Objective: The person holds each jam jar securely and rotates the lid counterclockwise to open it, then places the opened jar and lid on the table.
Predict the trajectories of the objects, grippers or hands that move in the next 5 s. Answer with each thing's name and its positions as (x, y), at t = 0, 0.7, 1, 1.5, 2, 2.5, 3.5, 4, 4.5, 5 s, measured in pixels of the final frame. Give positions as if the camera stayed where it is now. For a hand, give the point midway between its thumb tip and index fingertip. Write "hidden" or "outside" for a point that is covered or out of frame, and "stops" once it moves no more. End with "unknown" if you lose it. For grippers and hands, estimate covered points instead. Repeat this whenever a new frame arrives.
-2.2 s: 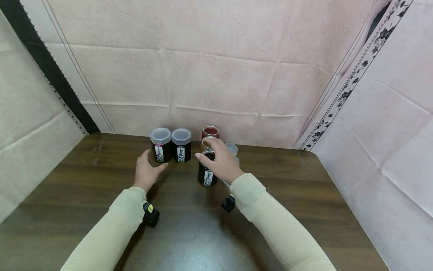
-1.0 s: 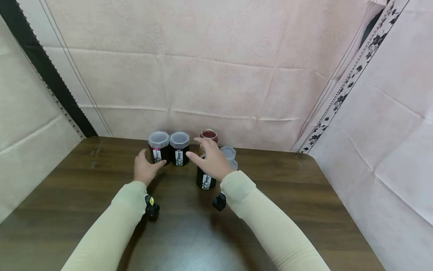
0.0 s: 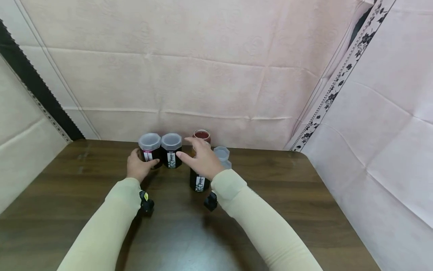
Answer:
dark jam jar with pink and white label: (151, 154) (151, 154) (151, 154) (151, 154) (150, 155) (143, 157) (142, 161) (145, 166) (152, 170) (159, 176)
translucent octagonal plastic lid: (150, 141) (149, 140) (149, 140) (149, 141) (149, 142) (141, 144) (139, 147) (143, 151) (149, 156) (157, 161)
left hand: (146, 154) (148, 153) (149, 152) (148, 152) (148, 152) (141, 154) (139, 157) (143, 160) (150, 165) (157, 171)

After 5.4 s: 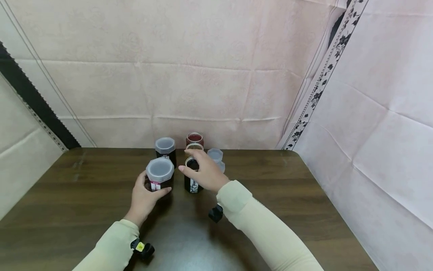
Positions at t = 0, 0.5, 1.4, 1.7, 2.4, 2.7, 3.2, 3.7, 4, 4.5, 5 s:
dark jam jar with pink and white label: (161, 182) (168, 188) (178, 193) (179, 194) (181, 194) (183, 193) (185, 193) (186, 193) (185, 194) stops
translucent octagonal plastic lid: (160, 169) (168, 174) (180, 179) (182, 180) (185, 180) (186, 179) (188, 177) (189, 178) (189, 179) stops
left hand: (159, 178) (167, 183) (177, 188) (179, 189) (182, 189) (184, 189) (187, 188) (187, 187) (188, 188) stops
right hand: (181, 158) (177, 163) (176, 174) (177, 176) (177, 176) (178, 175) (180, 175) (179, 177) (179, 178) (180, 181) (182, 183)

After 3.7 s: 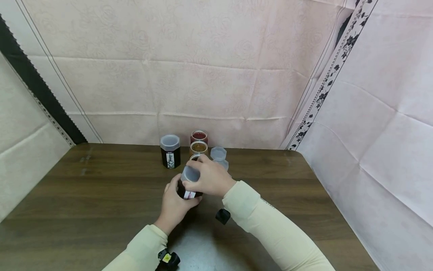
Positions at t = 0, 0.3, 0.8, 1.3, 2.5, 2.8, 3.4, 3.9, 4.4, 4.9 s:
dark jam jar with pink and white label: (189, 190) (189, 191) (190, 192) (191, 194) (189, 198) (189, 199) (189, 200) (191, 202) (192, 203) (193, 204)
translucent octagonal plastic lid: (193, 175) (193, 176) (194, 176) (195, 179) (194, 185) (195, 187) (195, 188) (197, 190) (199, 191) (201, 192)
left hand: (191, 185) (192, 185) (192, 187) (194, 188) (192, 192) (192, 194) (193, 194) (194, 196) (195, 197) (196, 199)
right hand: (184, 174) (184, 175) (184, 178) (186, 180) (187, 186) (188, 189) (188, 190) (190, 192) (191, 194) (193, 195)

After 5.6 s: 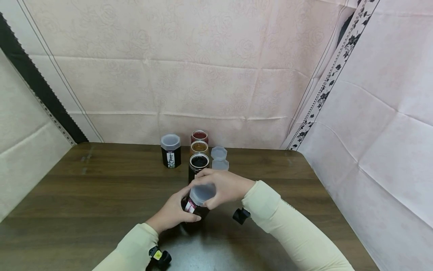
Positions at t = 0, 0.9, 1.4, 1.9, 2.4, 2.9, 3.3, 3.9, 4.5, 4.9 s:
dark jam jar with pink and white label: (195, 205) (196, 207) (196, 205) (193, 200) (192, 196) (192, 193) (192, 192) (194, 191) (196, 191) (197, 190)
translucent octagonal plastic lid: (203, 193) (210, 185) (217, 177) (222, 177) (227, 177) (230, 177) (234, 180) (234, 180) (234, 182) (231, 185)
left hand: (198, 200) (199, 205) (198, 202) (193, 196) (192, 194) (191, 192) (191, 191) (193, 190) stops
right hand: (195, 197) (202, 189) (211, 178) (216, 176) (221, 174) (225, 173) (228, 175) (230, 174) (231, 178) (229, 181)

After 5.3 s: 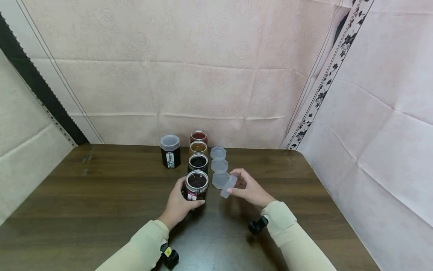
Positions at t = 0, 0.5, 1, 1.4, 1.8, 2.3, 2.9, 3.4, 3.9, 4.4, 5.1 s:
translucent octagonal plastic lid: (229, 186) (229, 187) (229, 189) (228, 191) (226, 192) (226, 192) (225, 194) stops
right hand: (228, 181) (229, 182) (229, 186) (228, 187) (227, 189) (226, 190) (225, 192) (225, 194) (226, 195) stops

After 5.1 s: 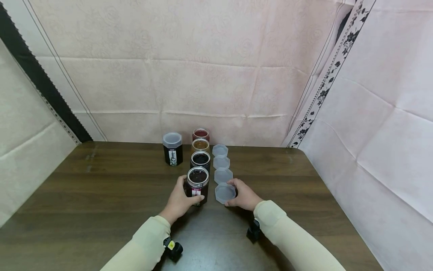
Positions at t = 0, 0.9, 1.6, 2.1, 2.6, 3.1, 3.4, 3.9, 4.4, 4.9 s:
left hand: (195, 186) (194, 187) (188, 187) (181, 188) (172, 184) (168, 179) (165, 177) (160, 174) (158, 170) (159, 167)
right hand: (225, 193) (224, 192) (228, 187) (230, 181) (231, 175) (232, 169) (232, 167) (231, 162) (223, 158) (211, 153)

